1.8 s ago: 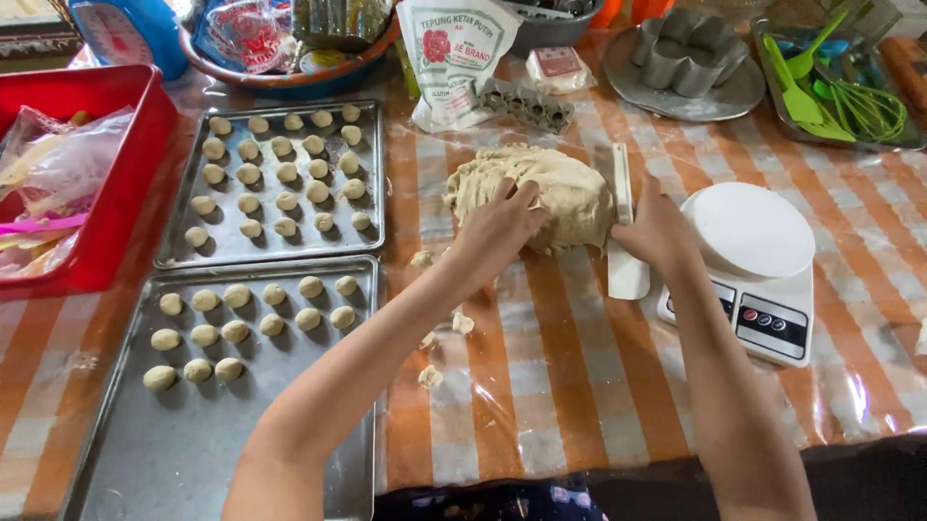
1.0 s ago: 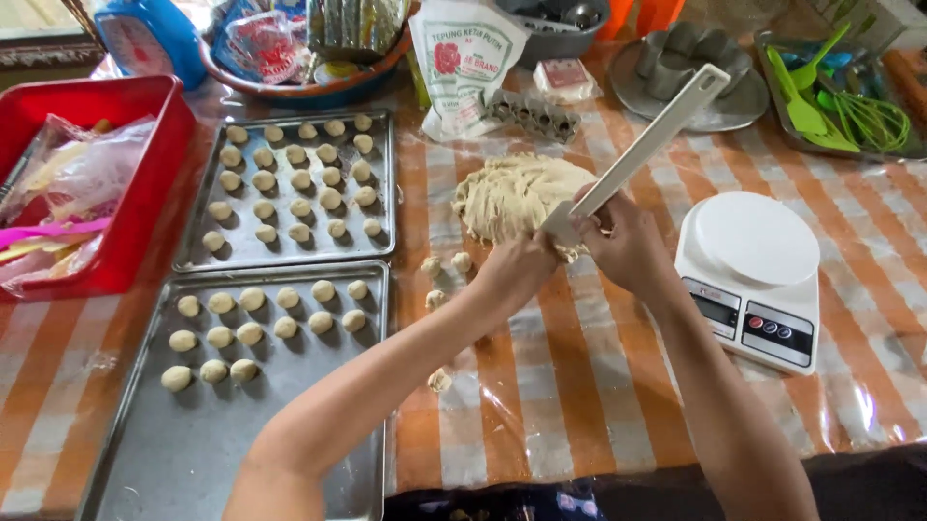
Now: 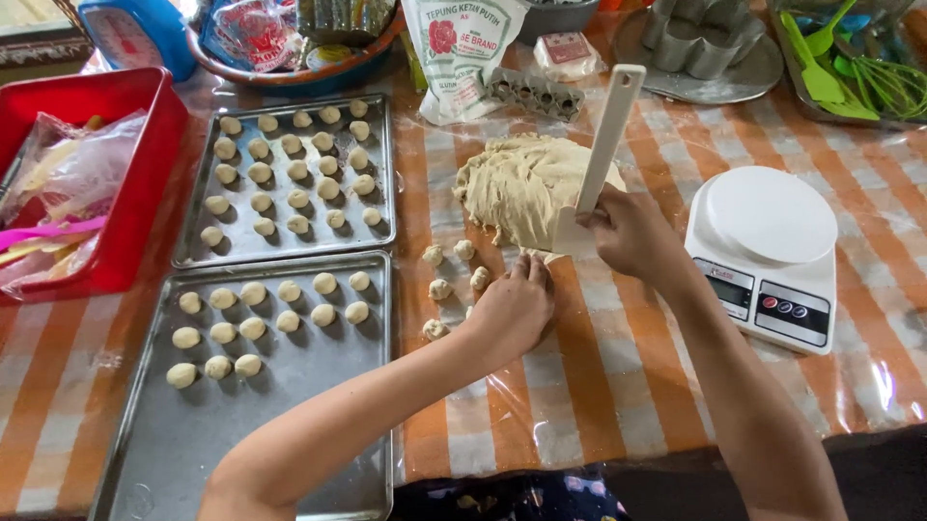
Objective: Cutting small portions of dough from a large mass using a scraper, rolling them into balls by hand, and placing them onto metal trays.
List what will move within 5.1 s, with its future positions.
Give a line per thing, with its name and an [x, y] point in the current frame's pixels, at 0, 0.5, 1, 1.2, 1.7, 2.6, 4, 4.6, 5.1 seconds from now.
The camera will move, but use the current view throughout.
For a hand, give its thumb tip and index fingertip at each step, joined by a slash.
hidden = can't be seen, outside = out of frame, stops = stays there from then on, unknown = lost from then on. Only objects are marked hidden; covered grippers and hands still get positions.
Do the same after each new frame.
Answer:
white plastic spatula: [600, 162] [589, 152] [649, 181] [658, 185] stops
small dough piece: [536, 258] [539, 253] [560, 234] [570, 225] hidden hidden [783, 205] stops
left hand: [530, 306]/[536, 272] [530, 304]/[540, 276] [528, 263]/[538, 256] [543, 242]/[555, 224] [557, 276]/[547, 269] [538, 290]/[529, 306] [511, 292]/[528, 313] stops
right hand: [583, 216]/[580, 214] [576, 230]/[564, 205] [644, 197]/[656, 161] [563, 204]/[546, 200] [661, 200]/[654, 173] [807, 188]/[777, 167] [827, 205]/[795, 173] [776, 205]/[777, 182] [763, 210]/[770, 192]

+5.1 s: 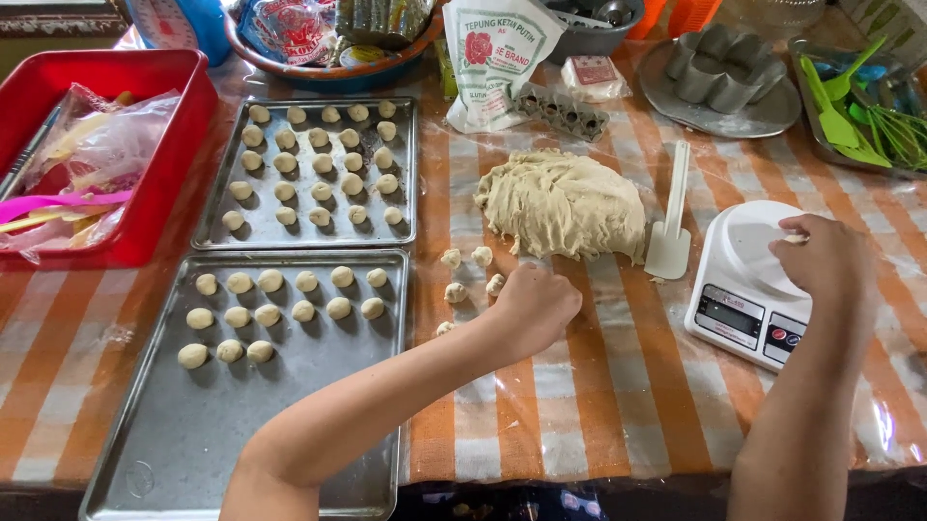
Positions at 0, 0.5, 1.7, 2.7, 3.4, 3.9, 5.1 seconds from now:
white plastic spatula: [674, 211] [674, 211] [674, 211] [676, 207] [699, 132] [700, 165] [595, 209]
small dough piece: [795, 237] hidden hidden [498, 369] stops
left hand: [532, 303]/[543, 326] [529, 303]/[544, 325] [526, 231]/[536, 237] [568, 242]/[575, 241] [572, 248]/[576, 272] [574, 282]/[574, 300] [559, 311]/[568, 288]
right hand: [776, 245]/[784, 228] [779, 246]/[779, 244] [529, 347]/[513, 341] [668, 238]/[660, 210] [684, 190]/[698, 174] [638, 211]/[650, 196] [569, 238]/[566, 233]

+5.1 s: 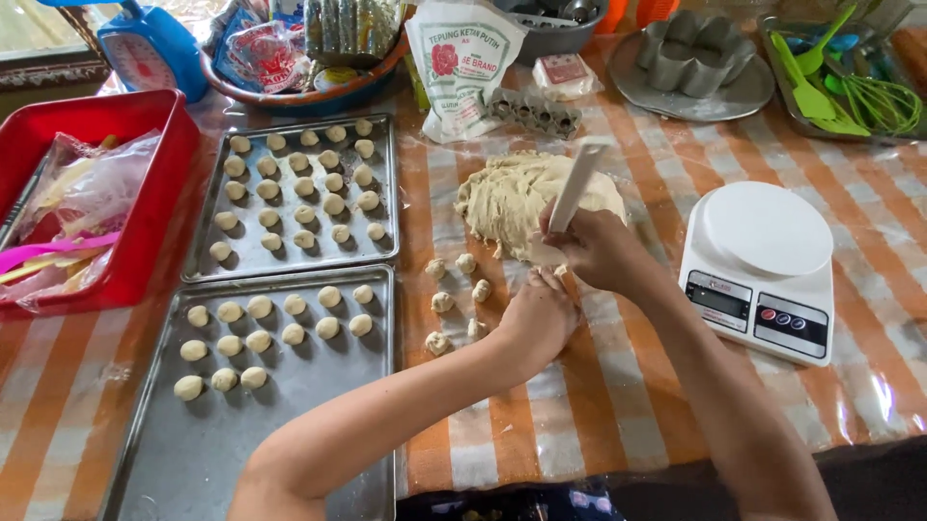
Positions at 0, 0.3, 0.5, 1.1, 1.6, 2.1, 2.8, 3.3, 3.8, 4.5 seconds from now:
white plastic spatula: [566, 207] [619, 197] [578, 202] [631, 194] stops
small dough piece: [549, 274] [553, 273] [552, 272] hidden hidden hidden [769, 251] [769, 215] [759, 219] [760, 211]
left hand: [547, 310]/[555, 286] [548, 311]/[555, 291] [549, 309]/[555, 289] [543, 243]/[564, 228] [561, 232]/[586, 213] [553, 260]/[559, 251] [515, 293]/[524, 310] [515, 290]/[524, 312] [514, 295]/[525, 315] [516, 286]/[526, 311]
right hand: [546, 238]/[542, 233] [555, 240]/[552, 232] [551, 239]/[547, 231] [635, 201]/[636, 181] [578, 221]/[562, 210] [783, 164]/[794, 175] [787, 204]/[785, 194] [768, 219]/[776, 206] [861, 203]/[833, 191] [741, 213]/[745, 214]

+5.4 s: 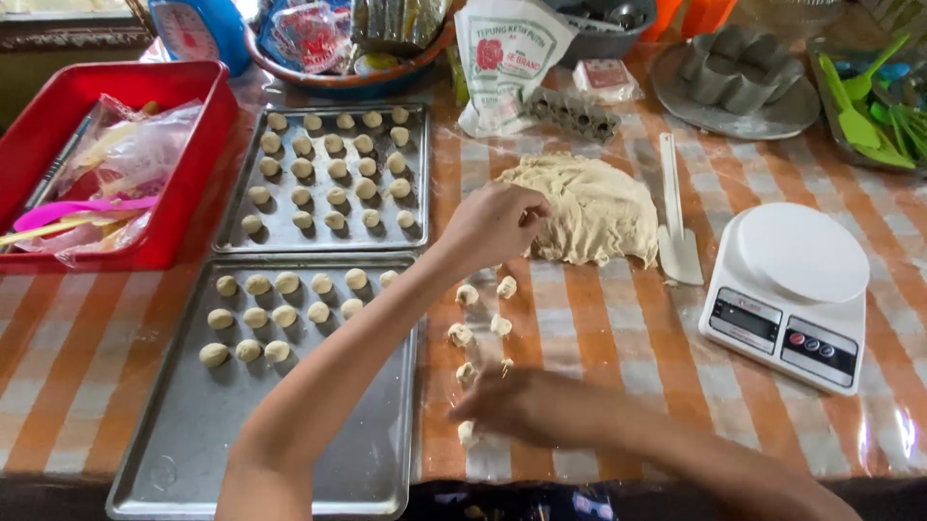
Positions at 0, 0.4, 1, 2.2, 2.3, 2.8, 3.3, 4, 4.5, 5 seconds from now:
white plastic spatula: [674, 211] [671, 204] [756, 153] [669, 200] [654, 197] [652, 204] [674, 195] [691, 162] [725, 158] [671, 172]
left hand: [535, 218]/[545, 224] [539, 268]/[561, 256] [581, 268]/[590, 263] [577, 305]/[581, 300] [575, 306]/[580, 299] [565, 318]/[572, 310] [566, 323]/[569, 316] [585, 281]/[590, 278] [581, 287]/[588, 282] [578, 279]/[572, 272]
right hand: [470, 423]/[473, 423] [664, 237]/[669, 220] [677, 193]/[687, 184] [617, 237]/[604, 223] [612, 226]/[601, 215] [596, 234]/[586, 225] [610, 231]/[600, 229] [646, 209]/[655, 206] [665, 203]/[671, 197] [628, 222]/[633, 222]

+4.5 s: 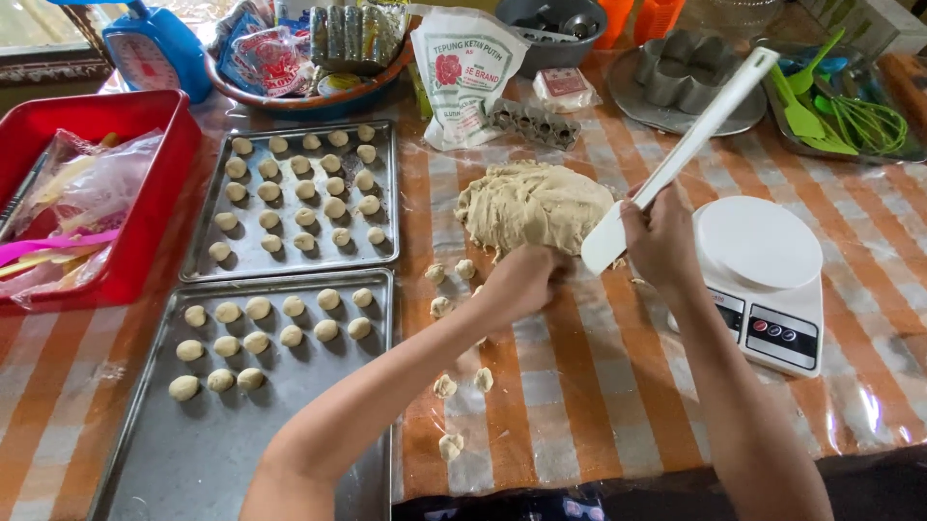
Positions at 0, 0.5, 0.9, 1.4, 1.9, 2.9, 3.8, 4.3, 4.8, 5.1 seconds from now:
white plastic spatula: [675, 162] [627, 178] [594, 191] [596, 188] [694, 171] [643, 225] stops
small dough piece: hidden hidden hidden hidden hidden hidden [755, 231] [755, 231] [753, 230] [670, 296]
left hand: [553, 294]/[560, 288] [551, 286]/[545, 279] [530, 295]/[528, 299] [526, 292]/[522, 296] [529, 291]/[530, 276] [579, 252]/[575, 242] [520, 273]/[546, 269] [523, 269]/[539, 276] [528, 268]/[550, 276] [519, 261]/[538, 273]
right hand: [624, 207]/[630, 202] [591, 228]/[596, 227] [570, 240]/[582, 244] [561, 231]/[570, 234] [639, 225]/[686, 185] [637, 230]/[615, 209] [869, 212]/[849, 199] [817, 220]/[795, 203] [765, 228]/[762, 206] [728, 241]/[726, 232]

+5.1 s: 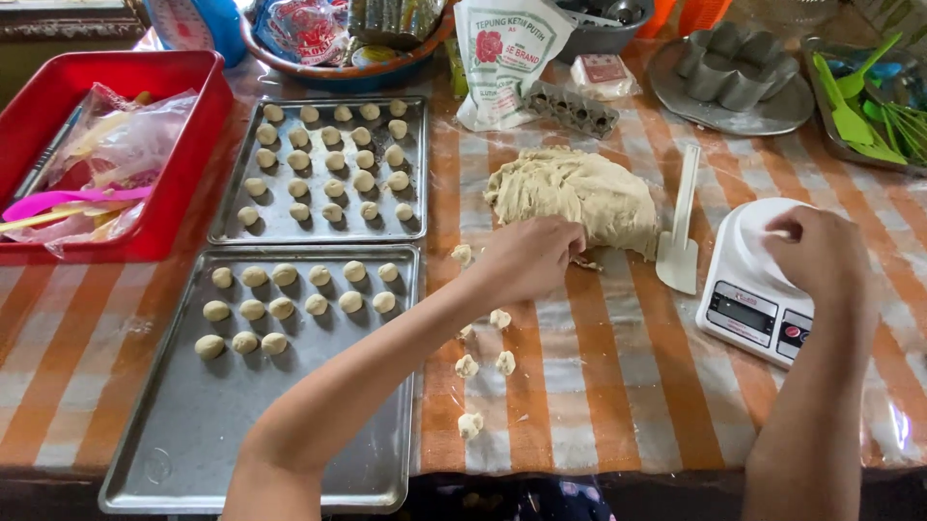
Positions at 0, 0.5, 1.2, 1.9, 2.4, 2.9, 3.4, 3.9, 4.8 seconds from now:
white plastic spatula: [682, 219] [682, 219] [682, 216] [664, 218] [754, 139] [678, 175] [638, 178] [659, 171] [670, 216]
small dough piece: [704, 292] [516, 417] stops
small dough piece: hidden hidden hidden hidden hidden [621, 259] [616, 264] [612, 260] [604, 244]
left hand: [554, 244]/[572, 258] [534, 237]/[549, 245] [547, 265]/[559, 261] [612, 245]/[625, 244] [582, 273]/[592, 273] [582, 289]/[591, 289] [583, 289]/[591, 290] [586, 296]/[587, 298] [590, 268]/[603, 270]
right hand: [771, 241]/[768, 231] [515, 424]/[519, 423] [670, 225]/[670, 207] [653, 232]/[685, 193] [706, 176]/[730, 164] [632, 203]/[624, 207] [629, 206]/[621, 208] [618, 209]/[613, 212] [664, 227]/[674, 204]

